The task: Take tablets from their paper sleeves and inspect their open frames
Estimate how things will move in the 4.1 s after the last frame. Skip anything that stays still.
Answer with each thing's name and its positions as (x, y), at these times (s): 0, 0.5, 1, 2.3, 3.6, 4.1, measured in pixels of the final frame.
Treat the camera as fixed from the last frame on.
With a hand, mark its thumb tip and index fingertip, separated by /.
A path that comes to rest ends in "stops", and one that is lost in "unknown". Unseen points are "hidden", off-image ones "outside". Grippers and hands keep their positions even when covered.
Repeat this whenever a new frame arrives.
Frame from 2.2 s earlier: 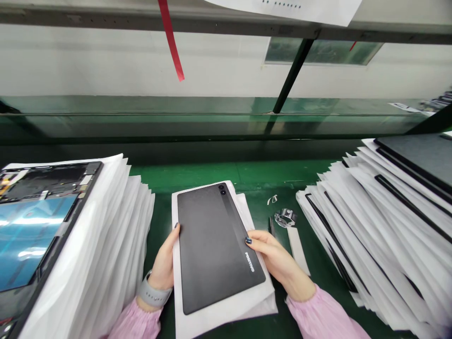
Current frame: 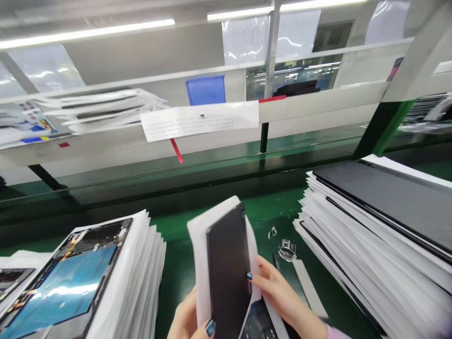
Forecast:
black tablet housing with blue film inside: (229, 273) (220, 281) (211, 290) (224, 315) (229, 301) (225, 322)
white paper sleeve: (222, 266) (217, 274) (212, 281) (227, 310) (233, 297) (231, 316)

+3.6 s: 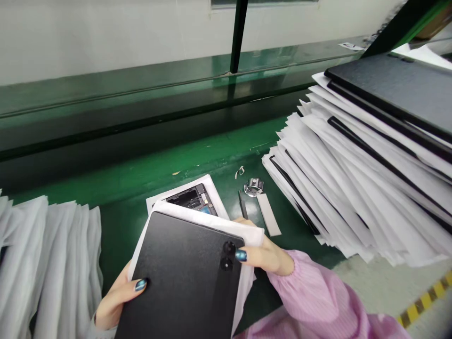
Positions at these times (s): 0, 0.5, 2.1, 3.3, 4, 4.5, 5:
black tablet housing with blue film inside: (182, 294) (184, 293) (192, 287) (191, 270) (188, 280) (187, 282) (175, 248)
white paper sleeve: (189, 283) (193, 282) (194, 279) (194, 270) (191, 276) (190, 278) (180, 256)
right hand: (233, 256)/(235, 258) (239, 280)/(248, 263) (228, 222)/(220, 233) (229, 217)/(234, 215) (249, 207)/(244, 198) (248, 218)/(242, 216) (213, 226)/(209, 231)

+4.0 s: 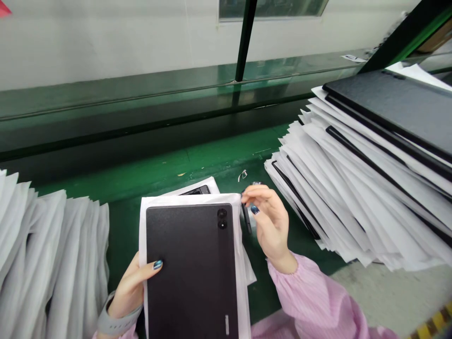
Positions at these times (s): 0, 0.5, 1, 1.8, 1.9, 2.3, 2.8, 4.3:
black tablet housing with blue film inside: (191, 276) (190, 277) (180, 245) (195, 234) (176, 249) (179, 243) (179, 238) (199, 250)
white paper sleeve: (194, 272) (193, 273) (184, 253) (173, 257) (173, 248) (175, 246) (173, 244) (200, 251)
left hand: (162, 257)/(165, 243) (161, 259)/(165, 242) (147, 237)/(154, 233) (140, 233)/(170, 223) (139, 233)/(169, 224) (155, 236)/(165, 233) (158, 247)/(163, 244) (159, 236)/(177, 233)
right hand: (252, 207)/(247, 198) (250, 217)/(245, 215) (217, 224)/(213, 229) (221, 258)/(203, 267) (212, 265)/(188, 279) (217, 261)/(201, 269) (214, 257)/(200, 267) (219, 225)/(214, 217)

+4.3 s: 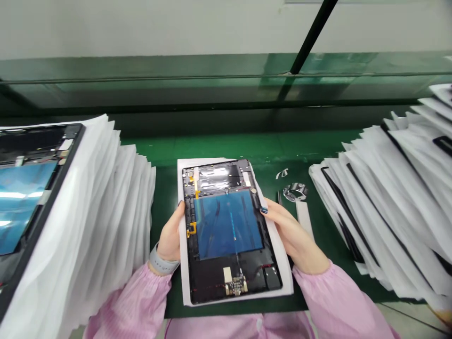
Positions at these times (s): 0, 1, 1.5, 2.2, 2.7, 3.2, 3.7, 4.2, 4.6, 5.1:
black tablet housing with blue film inside: (227, 229) (235, 241) (239, 233) (230, 222) (206, 172) (225, 184) (227, 186) (227, 189) stops
white paper sleeve: (229, 231) (239, 235) (241, 230) (222, 229) (200, 181) (208, 186) (204, 188) (202, 189) (206, 192) (209, 194)
black tweezers: (278, 199) hidden hidden hidden (282, 201) (306, 212) (235, 231) (228, 234) (223, 234) (227, 236)
left hand: (188, 204)/(209, 206) (191, 213)/(203, 219) (190, 209)/(208, 210) (183, 204)/(192, 198) (175, 201)/(179, 182) (188, 216)/(193, 210) (194, 220)/(208, 205) (194, 225)/(211, 213) (201, 222)/(209, 212) (202, 220)/(210, 212)
right hand: (256, 210)/(249, 202) (273, 228)/(265, 209) (264, 206)/(257, 199) (283, 191)/(273, 188) (280, 203)/(275, 194) (298, 208)/(282, 200) (224, 246)/(218, 226) (220, 241)/(217, 231) (217, 233)/(217, 234) (220, 229)/(218, 235)

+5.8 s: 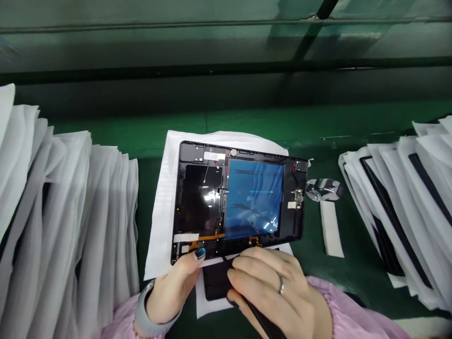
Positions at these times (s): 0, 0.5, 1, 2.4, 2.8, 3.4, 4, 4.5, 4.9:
black tablet housing with blue film inside: (238, 200) (247, 225) (255, 281) (238, 249) (240, 252) (242, 253) (242, 263) (241, 263) (242, 266)
white paper sleeve: (219, 202) (220, 215) (241, 278) (235, 243) (235, 243) (245, 253) (244, 259) (241, 259) (241, 262)
black tweezers: (256, 308) hidden hidden (301, 196) stops
left hand: (203, 248)/(215, 221) (176, 230)/(189, 205) (167, 212)/(196, 206) (177, 218)/(207, 224) (176, 225)/(210, 224) (185, 212)/(219, 212) (198, 225)/(223, 219) (194, 225)/(216, 212) (194, 225)/(214, 217)

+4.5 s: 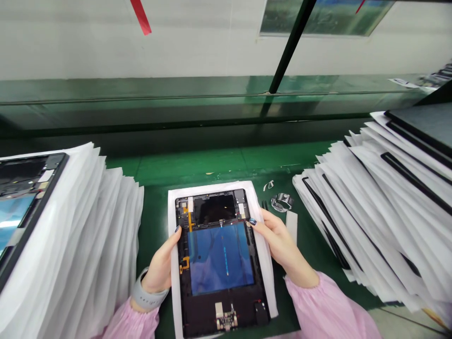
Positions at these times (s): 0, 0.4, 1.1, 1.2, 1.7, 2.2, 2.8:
black tablet housing with blue film inside: (220, 259) (220, 260) (221, 262) (219, 258) (220, 253) (222, 244) (222, 243)
white paper sleeve: (220, 256) (220, 258) (221, 260) (219, 256) (222, 253) (224, 247) (225, 249)
left hand: (185, 231)/(201, 219) (185, 231)/(199, 221) (186, 231)/(200, 221) (185, 230)/(200, 223) (186, 224)/(205, 224) (190, 220)/(192, 216) (187, 222)/(184, 209)
right hand: (249, 219)/(239, 213) (250, 218)/(238, 210) (250, 217)/(237, 209) (250, 217)/(237, 209) (247, 218)/(243, 207) (245, 214)/(240, 207) (272, 205)/(270, 194)

